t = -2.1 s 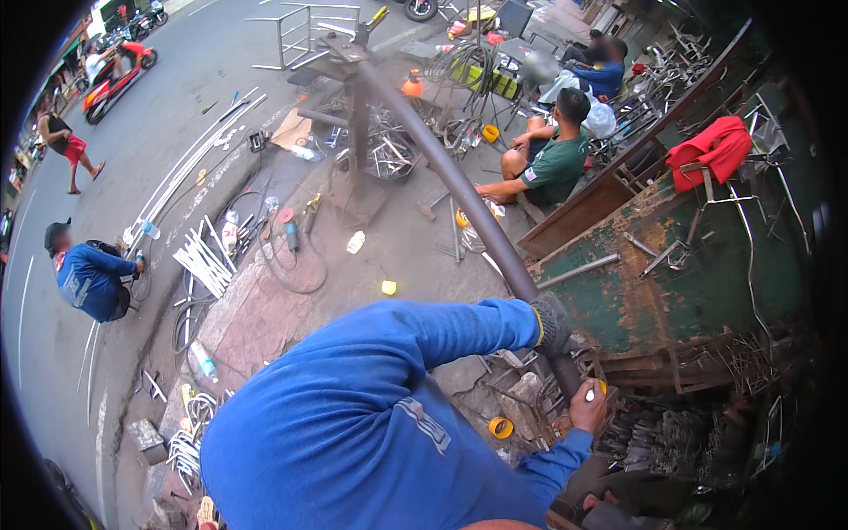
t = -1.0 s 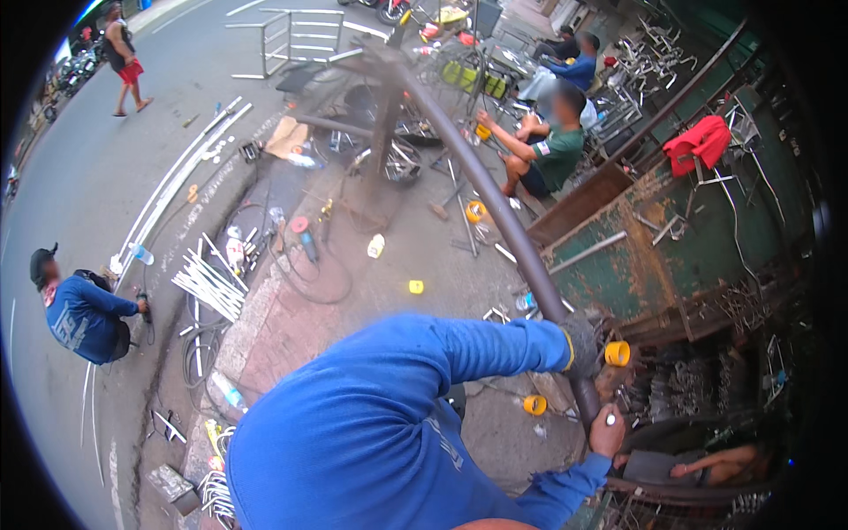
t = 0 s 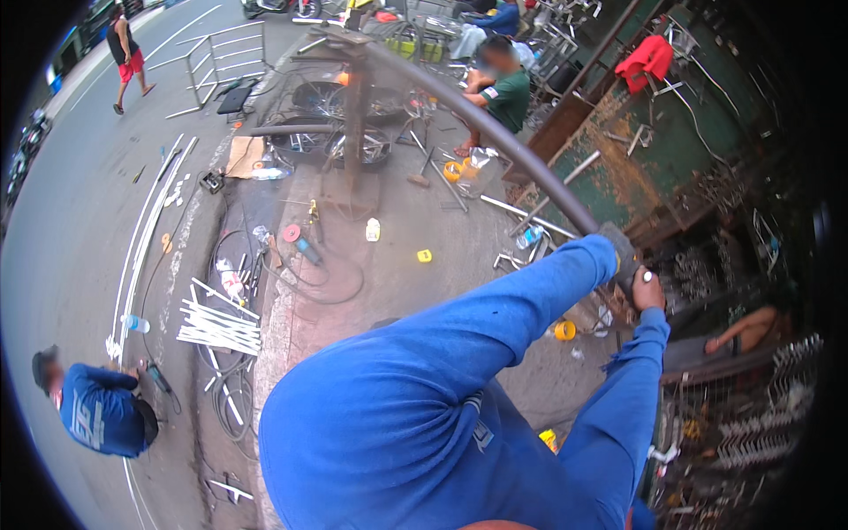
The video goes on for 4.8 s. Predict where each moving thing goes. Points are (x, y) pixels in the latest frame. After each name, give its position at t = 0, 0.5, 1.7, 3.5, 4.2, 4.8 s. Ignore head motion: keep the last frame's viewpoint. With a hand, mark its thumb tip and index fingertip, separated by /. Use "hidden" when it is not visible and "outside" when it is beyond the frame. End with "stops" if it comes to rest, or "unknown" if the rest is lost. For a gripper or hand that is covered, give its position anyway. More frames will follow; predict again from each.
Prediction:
long dark pipe bender lever: (504, 139) (476, 159) (473, 148) (449, 176) (395, 194) (390, 200)
white marker pen: (648, 276) (627, 353) (627, 341) (579, 405) (471, 481) (476, 485)
left hand: (625, 273)/(619, 266) (590, 330)/(588, 322) (573, 300)/(572, 293) (518, 373)/(524, 362) (421, 425)/(431, 405) (425, 428)/(423, 401)
right hand: (639, 266)/(640, 278) (619, 334)/(624, 337) (617, 326)/(621, 336) (570, 391)/(573, 409) (471, 460)/(486, 466) (468, 462)/(488, 469)

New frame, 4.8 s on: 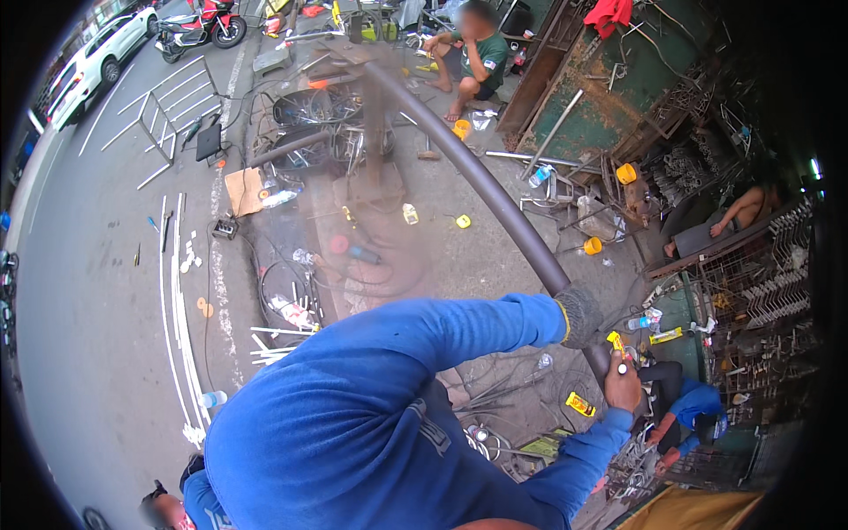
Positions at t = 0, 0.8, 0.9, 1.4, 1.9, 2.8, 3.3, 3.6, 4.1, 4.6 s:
long dark pipe bender lever: (493, 193) (499, 191) (487, 196) (469, 217) (491, 205) (471, 184) (467, 197) (441, 189) (403, 224) (416, 223)
white marker pen: (623, 368) (632, 388) (618, 410) (585, 437) (600, 451) (578, 475) (573, 460) (554, 457) (464, 518) (471, 512)
left hand: (595, 341)/(581, 326) (584, 356)/(583, 342) (572, 374)/(572, 358) (549, 399)/(537, 381) (553, 410)/(549, 389) (543, 457)/(542, 449) (544, 455)/(543, 445) (501, 437)/(501, 425) (408, 484)/(420, 471) (411, 475)/(423, 464)
right hand: (616, 354)/(622, 357) (622, 378)/(625, 388) (605, 399)/(610, 405) (583, 424)/(589, 427) (594, 435)/(596, 446) (562, 461)/(563, 465) (562, 448)/(565, 453) (546, 443)/(550, 458) (453, 501)/(464, 505) (464, 496)/(470, 501)

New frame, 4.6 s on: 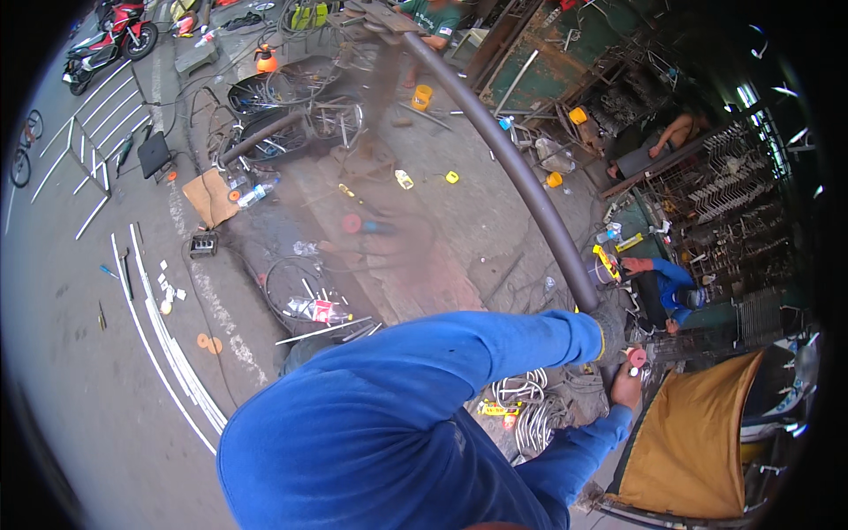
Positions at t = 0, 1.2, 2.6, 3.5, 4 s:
long dark pipe bender lever: (519, 172) (509, 190) (507, 199) (496, 210) (485, 211)
white marker pen: (633, 371) (606, 434) (596, 455) (575, 469) (579, 440)
left hand: (612, 353)/(608, 345) (588, 404)/(596, 388) (551, 432)/(560, 414) (548, 445)/(545, 429) (540, 419)/(555, 403)
right hand: (629, 360)/(623, 369) (600, 418)/(596, 425) (581, 441)/(580, 450) (567, 455)/(561, 458) (584, 420)/(584, 413)

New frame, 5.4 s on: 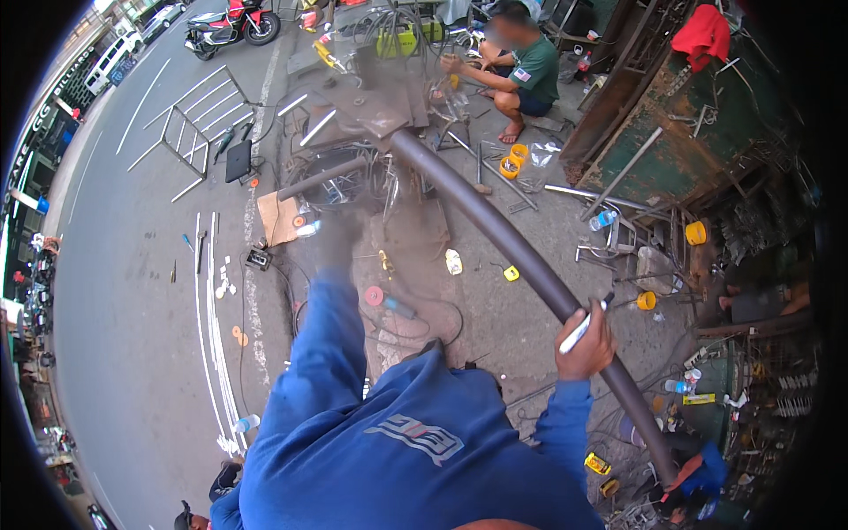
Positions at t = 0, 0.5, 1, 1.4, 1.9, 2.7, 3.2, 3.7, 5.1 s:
long dark pipe bender lever: (519, 252) (523, 203) (512, 137) (521, 99) stops
white marker pen: (580, 330) (634, 246) (615, 120) (569, 83) (534, 217) (507, 196) (491, 199) (463, 190) hidden
bent silver metal tube: (315, 98) (315, 98) (295, 105) (300, 161) (291, 117) (315, 103) stops
left hand: (345, 214)/(341, 215) (292, 162)/(278, 166) (291, 169)/(291, 175) (295, 170)/(288, 179) (342, 147)/(340, 159) (356, 166)/(368, 177) (464, 208)/(450, 212) (460, 210)/(445, 208) (277, 205)/(271, 207)
right hand: (580, 311)/(594, 298) (631, 225)/(637, 217) (602, 110)/(601, 105) (566, 83)/(546, 85) (521, 222)/(521, 229) (513, 193)/(502, 197) (492, 203)/(482, 197) (466, 192)/(461, 192) (432, 133)/(415, 136)

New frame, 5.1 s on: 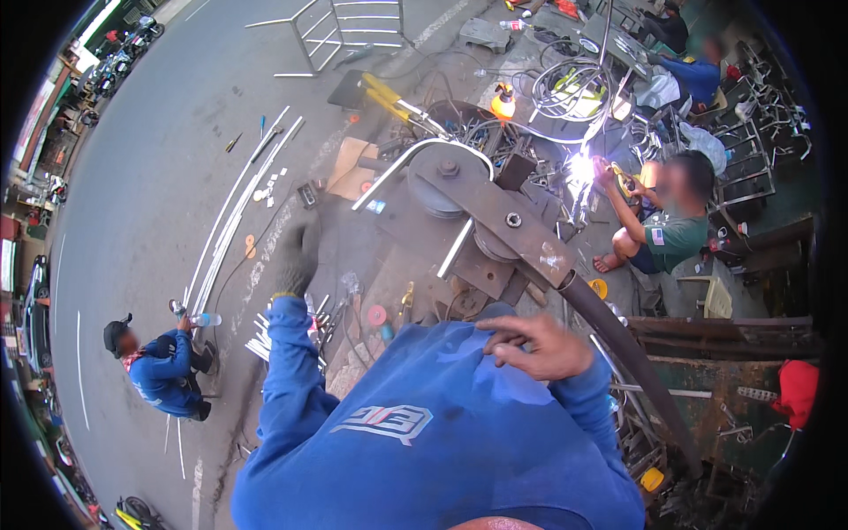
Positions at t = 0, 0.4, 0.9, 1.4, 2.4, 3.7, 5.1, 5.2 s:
bent silver metal tube: (437, 140) (445, 140) (456, 248) (456, 255) (430, 138) (436, 36) (257, 282) (259, 294)
yellow-handled locking pliers: (398, 106) (398, 106) hidden hidden (677, 305) (657, 255) (624, 276) (623, 281)
left hand: (322, 238)/(317, 229) (406, 175)/(395, 162) (403, 164)/(385, 154) (397, 165)/(376, 153) (387, 171)/(388, 181) (375, 36)/(374, 27) (327, 322)/(313, 308) (331, 331)/(316, 316)
right hand: (501, 353)/(488, 328) (410, 37)/(412, 45) (366, 80)/(385, 76) (364, 57)/(381, 66) (726, 311)/(718, 281) (710, 257)/(689, 223) (669, 227)/(620, 204) (665, 235)/(618, 209)

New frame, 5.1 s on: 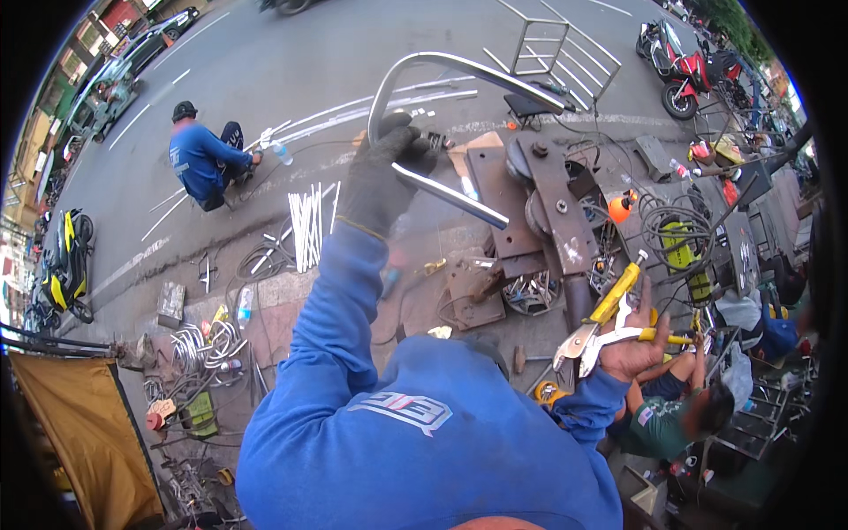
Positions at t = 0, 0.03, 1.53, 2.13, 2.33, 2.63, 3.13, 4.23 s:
bent silver metal tube: (395, 73) (390, 77) (369, 274) (375, 267) (364, 256) (357, 275) (363, 279) (352, 233)
yellow-handled locking pliers: (607, 326) (603, 328) (492, 316) (499, 310) (507, 306) (521, 300) (518, 306) (594, 334)
left hand: (402, 129)/(402, 119) (399, 134)/(399, 123) (362, 278)/(356, 255) (377, 272)/(371, 245) (371, 269)/(366, 240) (366, 270)/(378, 245) (363, 263)/(382, 248) (368, 278)/(364, 249)
right hand: (668, 315)/(642, 276) (661, 317)/(637, 278) (506, 275)/(513, 253) (501, 277)/(508, 255) (501, 274)/(501, 254) (511, 266)/(512, 253) (511, 273)/(517, 261) (640, 309)/(640, 295)

